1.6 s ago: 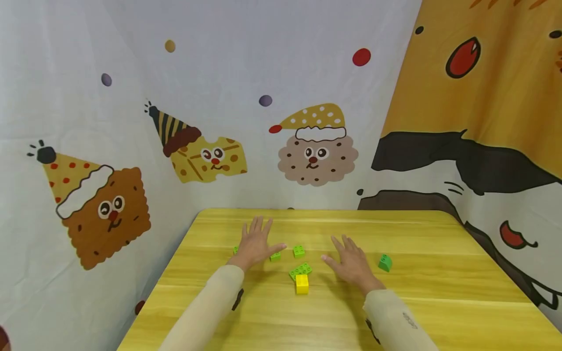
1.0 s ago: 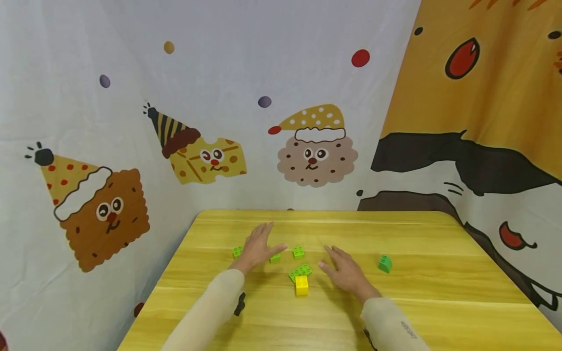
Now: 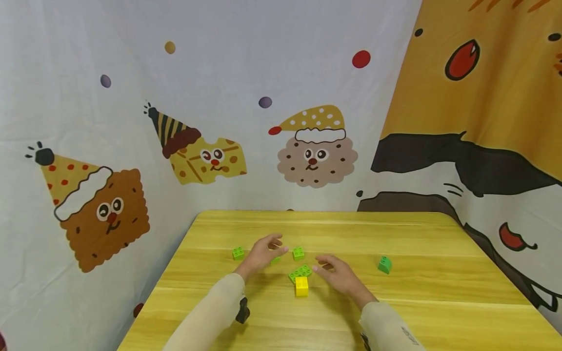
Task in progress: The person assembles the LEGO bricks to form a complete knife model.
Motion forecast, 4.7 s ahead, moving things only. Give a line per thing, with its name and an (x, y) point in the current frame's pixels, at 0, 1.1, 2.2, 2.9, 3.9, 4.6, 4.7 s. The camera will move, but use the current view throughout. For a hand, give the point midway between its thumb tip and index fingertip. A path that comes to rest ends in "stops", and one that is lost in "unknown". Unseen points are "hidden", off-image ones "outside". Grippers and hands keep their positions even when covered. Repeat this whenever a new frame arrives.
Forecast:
long lime green plate: (300, 273) (300, 273) (300, 273) (300, 273) (299, 272) (294, 264) (294, 262)
left hand: (287, 243) (291, 254) (294, 267) (299, 273) (300, 278) (294, 270) (294, 267)
right hand: (316, 264) (305, 285) (307, 287) (314, 285) stops

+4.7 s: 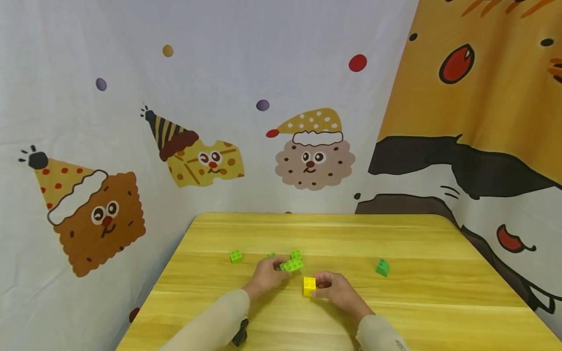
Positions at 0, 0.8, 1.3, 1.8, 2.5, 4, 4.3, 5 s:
long lime green plate: (292, 265) (296, 258) (303, 265) (307, 276) stops
left hand: (291, 270) (295, 263) (301, 269) (305, 279) (307, 284) stops

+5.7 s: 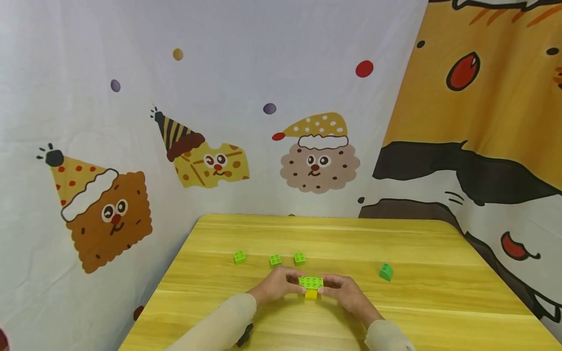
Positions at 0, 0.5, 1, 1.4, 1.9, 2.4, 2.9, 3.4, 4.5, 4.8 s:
left hand: (309, 286) (310, 287) (309, 287) (309, 287) (310, 287) (309, 287) (310, 286) (310, 286) (308, 282) (292, 264)
right hand: (320, 286) (325, 279) (351, 254) (376, 248) (393, 255) (398, 262) (391, 257) (344, 264) (321, 287) (320, 287)

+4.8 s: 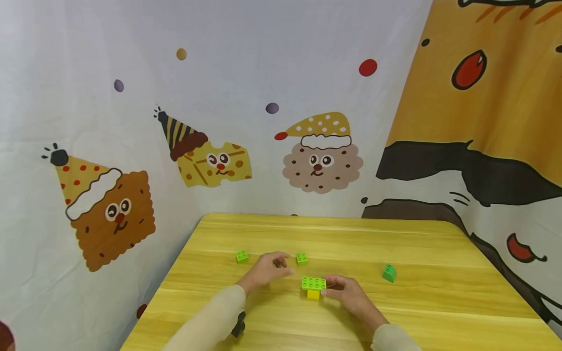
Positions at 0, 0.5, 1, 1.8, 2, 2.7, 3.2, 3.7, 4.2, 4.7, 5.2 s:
small lime green brick: (241, 256) (241, 256) (241, 256) (241, 255) (240, 253) (259, 242) (290, 253) (306, 267) (312, 276) stops
left hand: (294, 264) (258, 242) (242, 249) (240, 258) (240, 256) (260, 243) (291, 255) (307, 270) (314, 280) stops

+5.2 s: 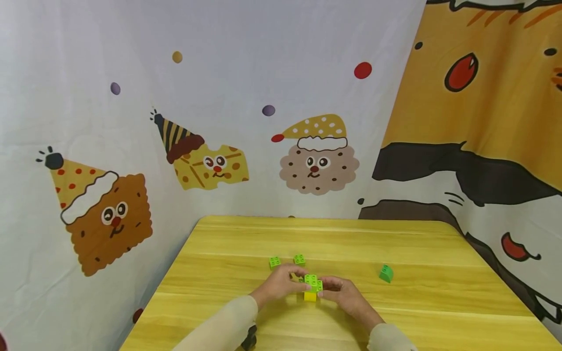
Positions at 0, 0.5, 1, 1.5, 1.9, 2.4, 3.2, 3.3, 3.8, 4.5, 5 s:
small lime green brick: (275, 261) (275, 261) (275, 261) (275, 261) (275, 261) (275, 261) (275, 263) (275, 262) (274, 261) (271, 251) (278, 247)
left hand: (313, 284) (314, 285) (313, 282) (288, 254) (271, 247) (271, 256) (274, 263) (275, 264) (274, 264) (272, 254) (280, 250)

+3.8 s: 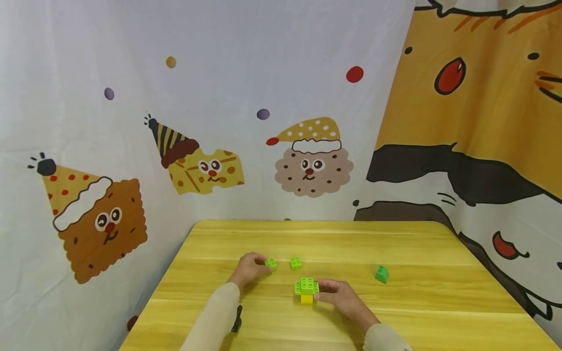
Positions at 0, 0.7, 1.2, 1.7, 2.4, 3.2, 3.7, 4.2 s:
small lime green brick: (270, 263) (268, 254) (275, 250) (286, 251) (302, 261) (306, 274) stops
left hand: (271, 267) (269, 257) (276, 253) (286, 253) (303, 265) (307, 278) stops

